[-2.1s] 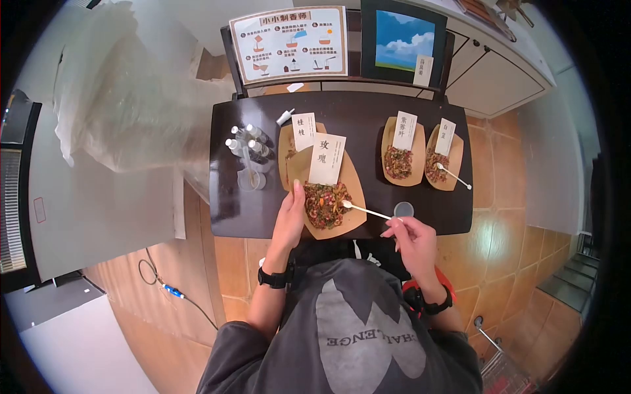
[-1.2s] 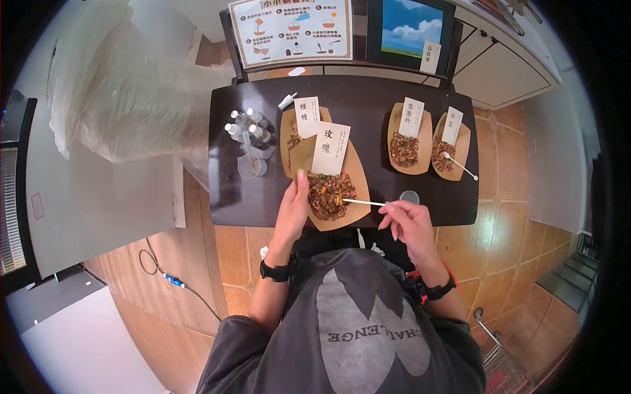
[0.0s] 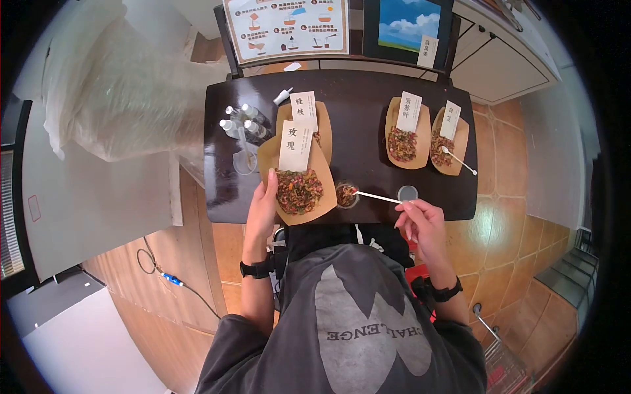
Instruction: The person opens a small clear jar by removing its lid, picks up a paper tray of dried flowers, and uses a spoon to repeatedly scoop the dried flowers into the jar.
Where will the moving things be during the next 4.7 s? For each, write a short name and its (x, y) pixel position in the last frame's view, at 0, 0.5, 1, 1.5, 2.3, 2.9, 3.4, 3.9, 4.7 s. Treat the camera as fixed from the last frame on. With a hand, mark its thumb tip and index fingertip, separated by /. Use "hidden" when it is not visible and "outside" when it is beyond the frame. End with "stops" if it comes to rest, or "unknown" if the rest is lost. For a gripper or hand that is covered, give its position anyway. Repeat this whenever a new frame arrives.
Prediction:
paper tray of dried flowers labeled 玫瑰 (rose): (297, 178) (293, 180) (297, 180) (309, 182) (315, 180) (313, 179) (310, 178) (294, 179) (296, 178)
long thin white spoon: (376, 197) (370, 201) (366, 210) (364, 207) (348, 203) (351, 201) (353, 199) (374, 197) (366, 204)
left hand: (271, 171)/(284, 171) (267, 174)/(280, 173) (271, 173)/(284, 172) (285, 173)/(297, 172) (292, 173)/(303, 170) (289, 171)/(301, 169) (288, 171)/(299, 169) (271, 175)/(282, 172) (273, 172)/(283, 170)
right hand: (408, 204)/(397, 210) (393, 214)/(389, 212) (387, 229)/(386, 221) (394, 217)/(389, 220) (375, 201)/(369, 211) unknown

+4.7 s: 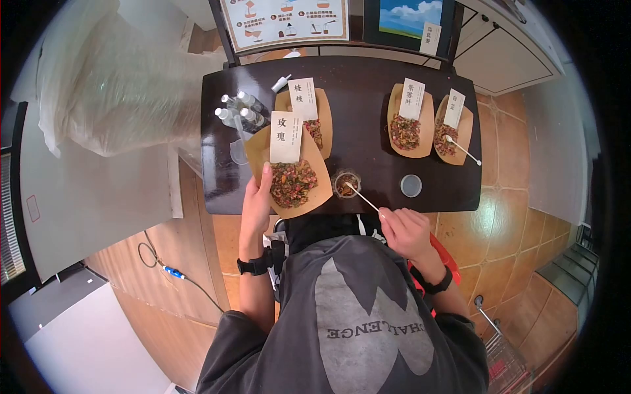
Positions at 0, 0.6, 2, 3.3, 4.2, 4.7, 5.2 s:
paper tray of dried flowers labeled 玫瑰 (rose): (290, 170) (310, 175) (321, 175) (285, 172) (290, 173) (308, 175) hidden
long thin white spoon: (365, 198) (332, 186) (345, 189) (376, 189) (369, 195) (327, 208) (358, 196)
left hand: (265, 165)/(276, 162) (279, 166)/(295, 164) (293, 164)/(310, 163) (256, 166)/(270, 165) (260, 166)/(276, 164) (279, 167)/(296, 164) unknown
right hand: (386, 217)/(385, 210) (362, 207)/(361, 199) (380, 189)/(370, 198) (408, 194)/(398, 201) (392, 217)/(390, 213) (360, 220)/(360, 217) (390, 202)/(385, 204)

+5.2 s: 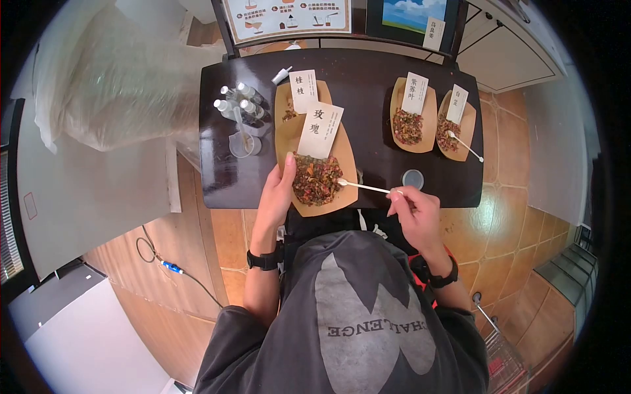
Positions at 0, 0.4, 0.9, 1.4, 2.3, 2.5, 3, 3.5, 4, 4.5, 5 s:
paper tray of dried flowers labeled 玫瑰 (rose): hidden hidden hidden (313, 165) (292, 165) (294, 166) (317, 167) (322, 167) (321, 166) (291, 163) (294, 162)
long thin white spoon: (366, 187) (350, 188) (351, 186) (361, 184) (368, 192) (373, 191) (350, 185) (355, 185) (363, 182) (387, 184) (368, 192)
right hand: (397, 193)/(392, 195) (382, 187)/(373, 195) (383, 185)/(374, 194) (396, 184)/(385, 193) (392, 210)/(391, 206) (399, 212)/(396, 207) (380, 192)/(373, 195) (384, 185)/(374, 193) (395, 184)/(384, 193) (416, 190)/(405, 197) (391, 214)/(391, 204)

